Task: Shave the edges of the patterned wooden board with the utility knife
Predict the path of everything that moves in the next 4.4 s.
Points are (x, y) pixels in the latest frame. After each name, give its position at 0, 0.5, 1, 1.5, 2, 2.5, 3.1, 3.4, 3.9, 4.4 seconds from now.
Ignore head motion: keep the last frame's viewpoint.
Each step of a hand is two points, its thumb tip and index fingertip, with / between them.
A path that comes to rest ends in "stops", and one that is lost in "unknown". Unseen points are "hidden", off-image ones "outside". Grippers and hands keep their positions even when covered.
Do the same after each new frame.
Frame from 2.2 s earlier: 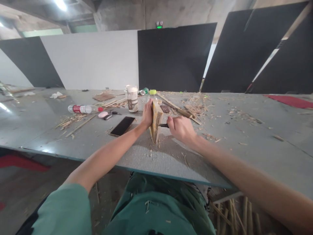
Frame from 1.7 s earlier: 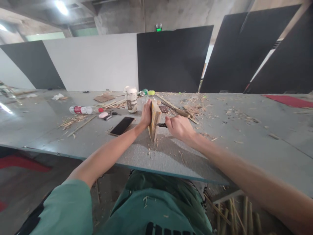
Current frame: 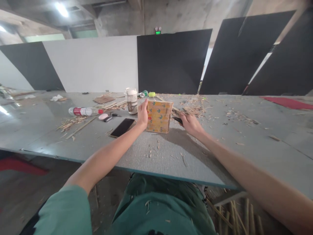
yellow patterned wooden board: (159, 117) (160, 117) (161, 117) (159, 127) (157, 126) (153, 126) (156, 121) (156, 120) (154, 117) (152, 122)
yellow and black utility knife: (180, 121) (179, 117) (179, 117) (174, 126) (174, 127) (171, 127) (174, 120) (177, 116) (178, 115) (185, 107)
left hand: (147, 99)/(150, 106) (153, 101)/(155, 107) (154, 101)/(154, 106) (159, 102)/(161, 110) (162, 106)/(164, 110) (161, 105)/(157, 116) (161, 101)/(159, 112) (161, 99)/(159, 111) (156, 95)/(151, 106) (154, 99)/(150, 110)
right hand: (180, 114)/(182, 126) (179, 115)/(180, 122) (179, 115)/(181, 122) (171, 131)/(171, 126) (168, 132)/(173, 128) (165, 131)/(172, 128) (167, 122)/(177, 121) (169, 120)/(178, 117) (171, 118)/(180, 117) (182, 108)/(185, 112)

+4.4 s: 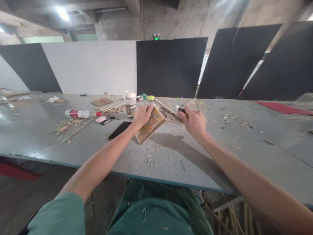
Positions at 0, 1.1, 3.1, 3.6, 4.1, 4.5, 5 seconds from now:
yellow patterned wooden board: (150, 125) (149, 127) (152, 135) stops
yellow and black utility knife: (183, 111) (173, 129) (181, 128) stops
clear juice bottle with fruit label: (151, 106) (151, 106) (151, 106) (151, 106) (153, 108) (159, 117) (158, 131)
lime green bottle cap: (151, 98) (151, 98) (151, 98) (151, 98) (149, 93) (152, 95) (157, 98)
right hand: (180, 112)/(183, 116) (169, 130)/(171, 131) unknown

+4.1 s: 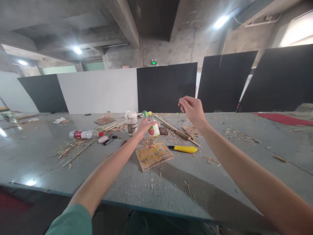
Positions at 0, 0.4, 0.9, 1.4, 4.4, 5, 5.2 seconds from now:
clear juice bottle with fruit label: (153, 128) (159, 139) (158, 155) (153, 173) (172, 147) (161, 143) (162, 144)
lime green bottle cap: (149, 114) (151, 116) (157, 121) (167, 131) hidden (170, 140) (170, 140)
left hand: (156, 121)/(154, 122) (170, 133)/(162, 123) (169, 145)/(166, 137) (155, 155)/(170, 158) (179, 160)/(178, 132) (161, 150)/(163, 133) (163, 152)/(164, 134)
right hand: (180, 100)/(180, 108) (158, 111)/(167, 117) (159, 121)/(171, 131) (170, 133)/(159, 132) (176, 137)/(171, 134) (172, 143)/(166, 138) (170, 144)/(168, 138)

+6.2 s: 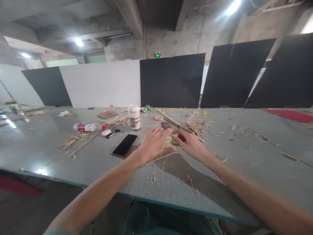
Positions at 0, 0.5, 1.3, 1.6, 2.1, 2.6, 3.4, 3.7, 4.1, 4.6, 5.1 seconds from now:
yellow patterned wooden board: (162, 153) (162, 153) (162, 153) (162, 153) (162, 153) (158, 151) (148, 145) (150, 147) (150, 148) (154, 149) (151, 150)
yellow and black utility knife: (182, 142) (182, 142) (182, 142) (182, 142) (181, 142) (181, 136) (170, 144) (167, 147) (193, 117) (172, 148) (215, 102)
clear juice bottle with fruit label: (168, 141) (161, 135) (118, 128) stops
lime green bottle cap: (175, 137) (167, 127) (117, 114) stops
left hand: (171, 149)/(169, 130) (160, 137)/(160, 123) (125, 122)/(115, 117) (125, 122)/(111, 116) (161, 138)/(158, 131) (169, 157)/(166, 134) (145, 118)/(147, 128) (146, 119)/(148, 129) (146, 120)/(145, 131) (151, 120)/(149, 131) (152, 120)/(150, 131)
right hand: (174, 135)/(174, 140) (173, 135)/(171, 134) (185, 142)/(181, 141) (183, 143)/(181, 142) (182, 143)/(182, 143) (183, 138)/(182, 137) (170, 147)/(169, 143) (167, 150)/(167, 144) (193, 124)/(190, 122) (171, 152)/(171, 147) (202, 117)/(193, 118)

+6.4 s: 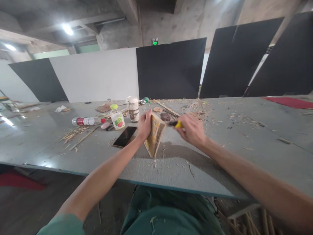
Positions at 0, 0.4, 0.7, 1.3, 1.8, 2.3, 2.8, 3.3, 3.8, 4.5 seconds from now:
yellow patterned wooden board: (155, 135) (155, 136) (157, 130) (164, 126) (167, 127) (169, 136) (165, 138) (161, 136) (161, 138) (157, 140)
yellow and black utility knife: (178, 124) (190, 116) (181, 121) (186, 123) (183, 129) (179, 130) (182, 128) (180, 128) stops
left hand: (150, 109)/(150, 121) (153, 110)/(151, 121) (155, 105)/(155, 116) (154, 112)/(155, 114) (158, 113)/(158, 116) (167, 124)/(165, 125) (175, 127)/(168, 127) (172, 126)/(165, 125) (172, 127)/(166, 126) (171, 125)/(167, 128)
right hand: (179, 122)/(180, 120) (189, 117)/(191, 119) (179, 123)/(181, 124) (177, 125)/(180, 128) (175, 129)/(174, 134) (169, 128)/(173, 137) (181, 128)/(180, 131) (180, 130)/(174, 126) (180, 127)/(175, 122) (180, 127)/(177, 126)

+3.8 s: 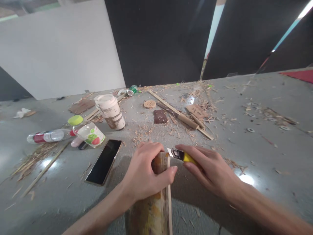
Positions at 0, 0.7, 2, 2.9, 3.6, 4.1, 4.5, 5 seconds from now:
yellow patterned wooden board: (152, 206) (145, 204) (147, 204) (146, 203) (146, 203) stops
yellow and black utility knife: (186, 157) (185, 152) (182, 162) (181, 163) (181, 163) (180, 162) (181, 159) (180, 164)
left hand: (172, 165)/(159, 165) (169, 160)/(162, 164) (172, 162)/(156, 166) (172, 166)/(159, 162) (172, 163)/(158, 163) (172, 163)/(156, 166) (169, 158)/(155, 164) (173, 170)/(161, 163)
right hand: (185, 161)/(175, 148) (184, 158)/(178, 151) (181, 168)/(175, 161) (180, 168)/(175, 167) (180, 169)/(175, 166) (180, 167)/(175, 160) (181, 164)/(176, 159) (180, 171)/(173, 164)

